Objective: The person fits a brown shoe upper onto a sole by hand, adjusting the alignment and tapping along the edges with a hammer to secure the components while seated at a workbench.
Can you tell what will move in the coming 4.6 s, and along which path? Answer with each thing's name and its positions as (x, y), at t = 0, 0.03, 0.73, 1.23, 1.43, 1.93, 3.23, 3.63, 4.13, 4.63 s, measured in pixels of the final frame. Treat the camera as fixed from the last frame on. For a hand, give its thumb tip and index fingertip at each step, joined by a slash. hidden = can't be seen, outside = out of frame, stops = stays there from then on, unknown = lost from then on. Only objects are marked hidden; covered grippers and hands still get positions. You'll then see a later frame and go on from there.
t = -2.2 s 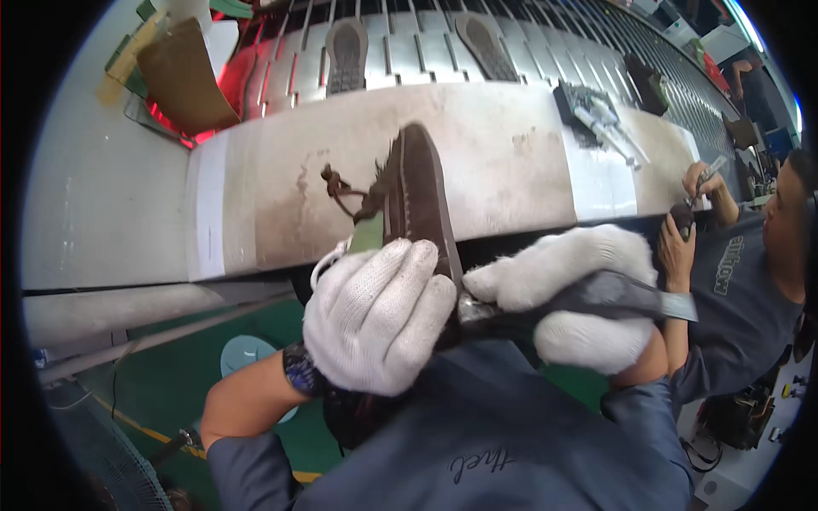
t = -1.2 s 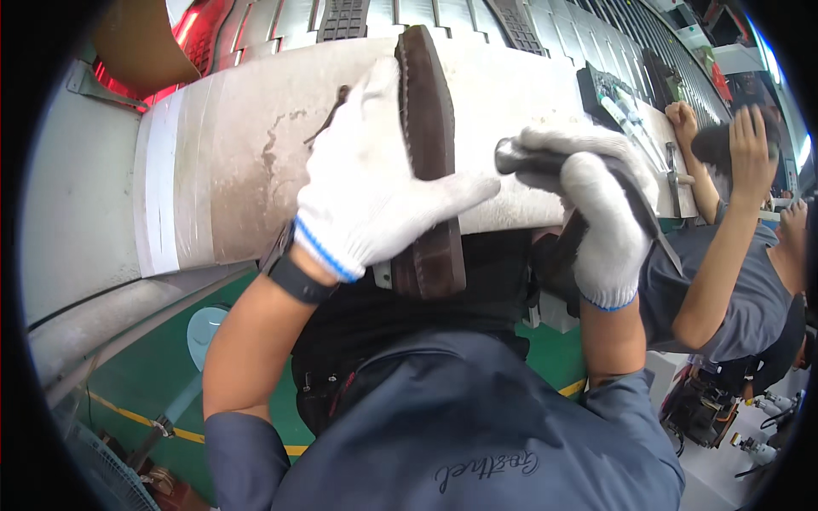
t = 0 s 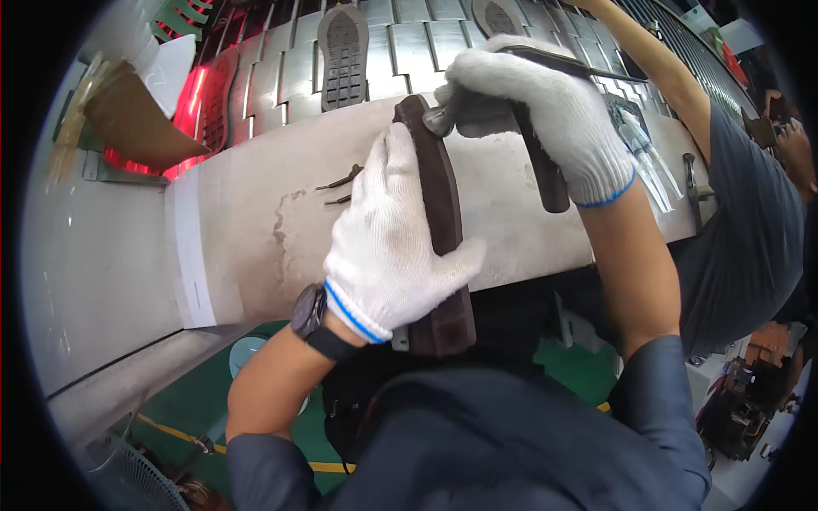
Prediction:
brown shoe with attached sole: (436, 217) (433, 214) (475, 128) (438, 114) (480, 217) (283, 258) (445, 13) stops
cobbler's hammer: (518, 109) (515, 104) (728, 318) (742, 298) (735, 320) (541, 197) stops
brown rubber sole: (343, 57) (343, 57) (343, 57) (343, 57) (343, 57) (343, 57) (358, 32) (383, 28) (476, 74) (498, 77)
left hand: (459, 236)/(392, 124) (458, 232)/(389, 120) (573, 262)/(556, 39) (558, 255)/(492, 29) (528, 337)/(573, 206) (170, 355)/(158, 262) (356, 250)/(331, 213) (351, 249)/(333, 217) outside outside

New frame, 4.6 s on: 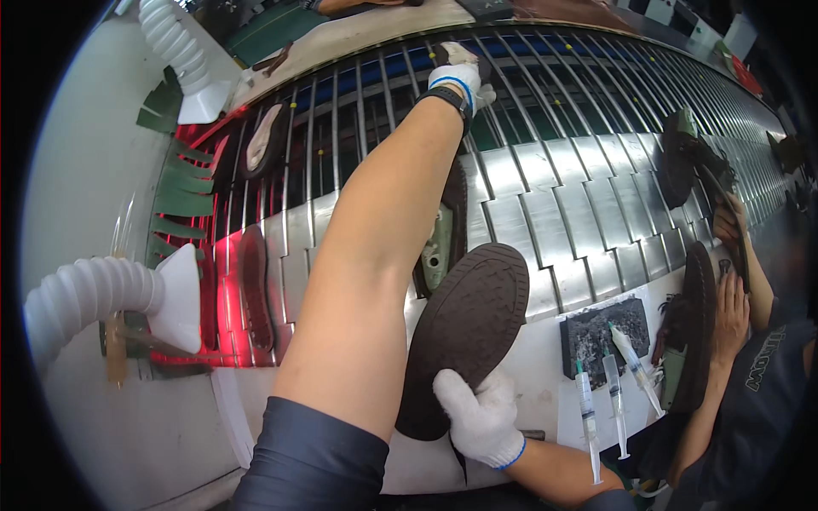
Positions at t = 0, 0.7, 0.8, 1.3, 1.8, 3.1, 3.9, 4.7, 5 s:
brown rubber sole: (463, 335) (400, 396) (389, 429) (406, 471) (432, 463) (450, 497) outside outside outside
brown laced shoe upper on green last: (460, 57) (289, 494) (308, 493) (308, 491) outside outside outside outside outside
left hand: (473, 68)/(470, 62) outside outside outside outside outside outside outside outside
right hand: (436, 367)/(425, 379) (435, 348)/(391, 338) (414, 389)/(376, 373) (444, 436)/(416, 415) (473, 432)/(458, 405) (508, 467)/(482, 467) outside outside outside

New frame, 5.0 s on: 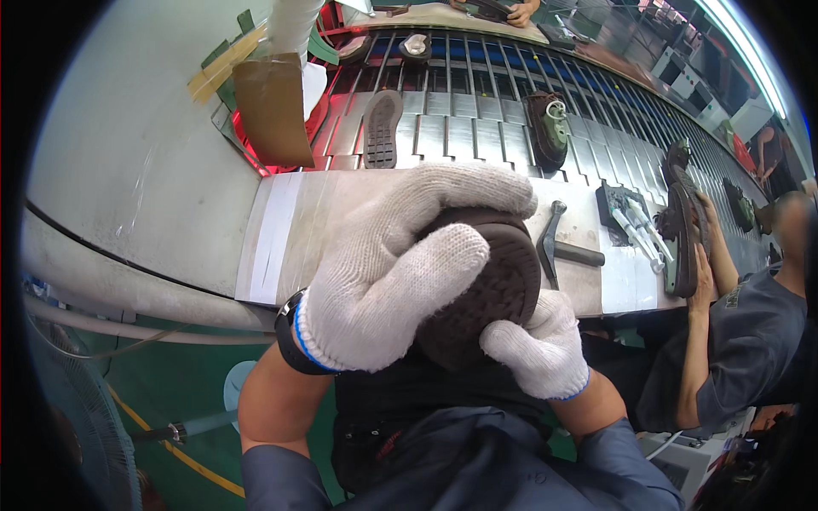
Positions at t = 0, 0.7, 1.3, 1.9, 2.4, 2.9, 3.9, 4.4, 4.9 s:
brown rubber sole: (486, 291) (514, 231) (517, 224) (524, 223) (500, 279) (392, 341) (351, 338) (396, 320) (420, 312)
brown laced shoe upper on green last: (467, 217) (458, 225) (462, 226) (468, 246) (454, 233) (395, 281) (378, 288) (423, 258) (431, 262)
left hand: (488, 234)/(503, 183) (459, 85)/(511, 100) (470, 90)/(509, 99) (517, 128)/(524, 101) (482, 273)/(492, 170) (341, 357)/(358, 236) (314, 313)/(293, 280) (359, 326)/(355, 295) (381, 311)/(378, 293)
right hand: (476, 329)/(456, 300) (538, 234)/(493, 209) (534, 230)/(498, 200) (539, 227)/(507, 198) (496, 316)/(473, 289) (430, 357)/(441, 326) (386, 353)/(403, 326) (428, 315)/(436, 297) (463, 301)/(469, 284)

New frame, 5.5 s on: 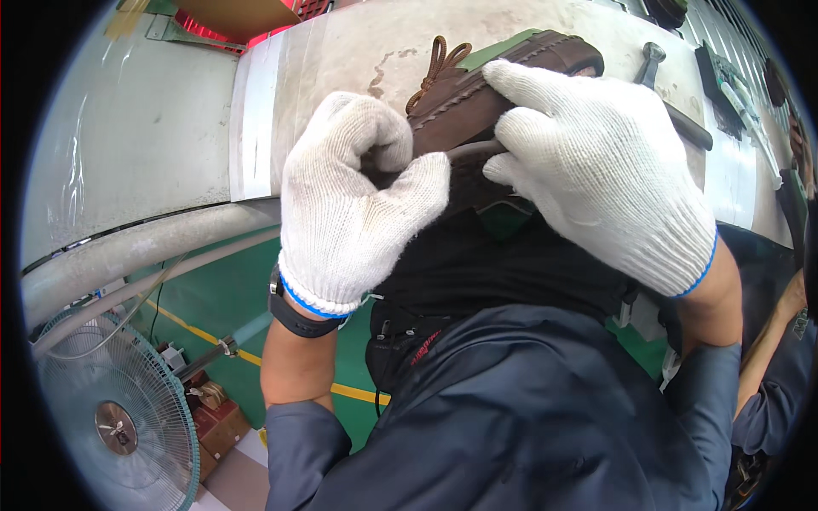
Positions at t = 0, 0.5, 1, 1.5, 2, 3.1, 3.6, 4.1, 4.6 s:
brown rubber sole: (470, 176) (473, 178) (511, 167) outside outside outside outside (493, 51) (502, 64)
brown laced shoe upper on green last: (479, 100) (476, 90) (456, 111) outside outside outside outside (436, 74) (450, 91)
left hand: (421, 161)/(392, 155) (442, 146)/(401, 141) (581, 63)/(558, 17) unknown
right hand: (522, 166)/(537, 139) (517, 163)/(526, 132) (655, 158)/(659, 109) unknown

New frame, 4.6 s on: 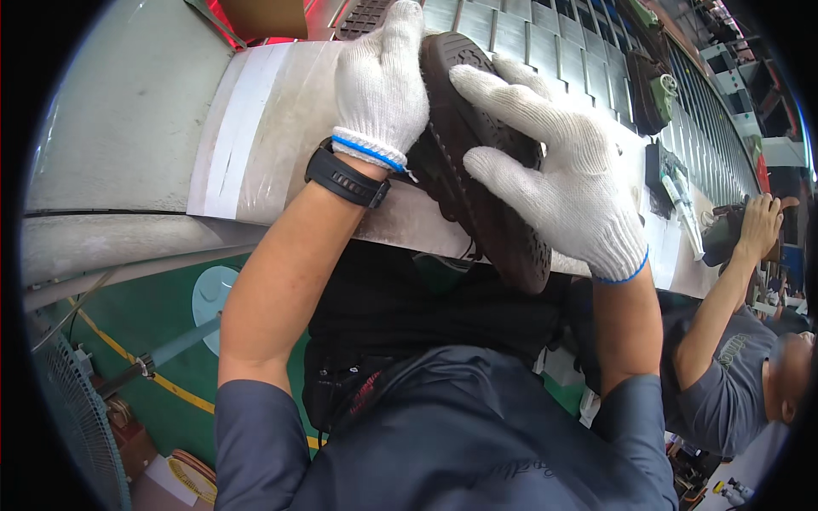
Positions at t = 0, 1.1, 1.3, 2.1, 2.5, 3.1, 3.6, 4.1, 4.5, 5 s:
brown rubber sole: (496, 147) (507, 159) (507, 157) (514, 163) (514, 161) (509, 159) (514, 170) (525, 185) (525, 191) (531, 170)
brown laced shoe upper on green last: (444, 160) (456, 171) (458, 170) (467, 174) (465, 172) (465, 174) (471, 182) (481, 192) (479, 194) (484, 181)
left hand: (417, 27)/(412, 17) (454, 33)/(455, 45) (454, 30)/(457, 41) (467, 49)/(458, 38) (466, 49)/(453, 37) (463, 47)/(453, 36) (472, 45)/(463, 38) (477, 43)/(468, 37) (475, 44)/(467, 40) (493, 28)/(480, 7)
right hand: (496, 154)/(471, 75) (506, 178)/(494, 98) (508, 177)/(492, 100) (511, 192)/(512, 117) (504, 179)/(503, 110) (507, 180)/(501, 121) (516, 190)/(504, 126) (515, 144)/(515, 95) (509, 158)/(518, 97) (484, 134)/(542, 48)

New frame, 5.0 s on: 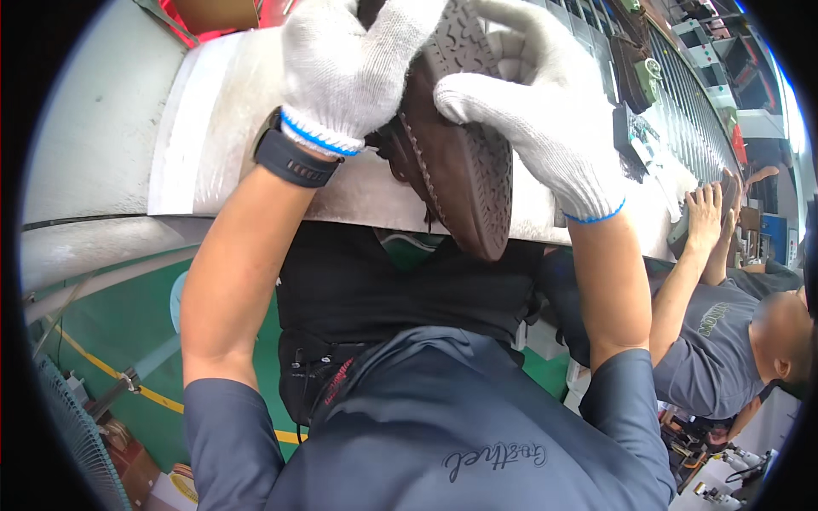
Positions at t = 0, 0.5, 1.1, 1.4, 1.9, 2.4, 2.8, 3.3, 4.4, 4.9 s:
brown rubber sole: (483, 134) (524, 105) (483, 141) (446, 173) (450, 239) (427, 211) (431, 211) (446, 194) (493, 167) (517, 147)
brown laced shoe upper on green last: (432, 151) (467, 13) (404, 92) (425, 90) (375, 146) (416, 161) (426, 163) (437, 154) (481, 134) (488, 122)
left hand: outside (555, 184)/outside (450, 154)/outside (404, 180)/(395, 19) (322, 242)/(286, 187) (409, 264)/(381, 160) (397, 228)/(386, 160) (409, 207)/(409, 166) (442, 172)/(436, 151) (476, 165)/(437, 153)
right hand: (427, 100)/(491, 11) (534, 109)/(560, 31) (511, 153)/(533, 94) (455, 172)/(511, 89) (389, 245)/(412, 181) (461, 199)/(475, 160) (461, 205)/(473, 173) (468, 188)/(484, 152) (510, 173)/(530, 135) (520, 159)/(536, 122)

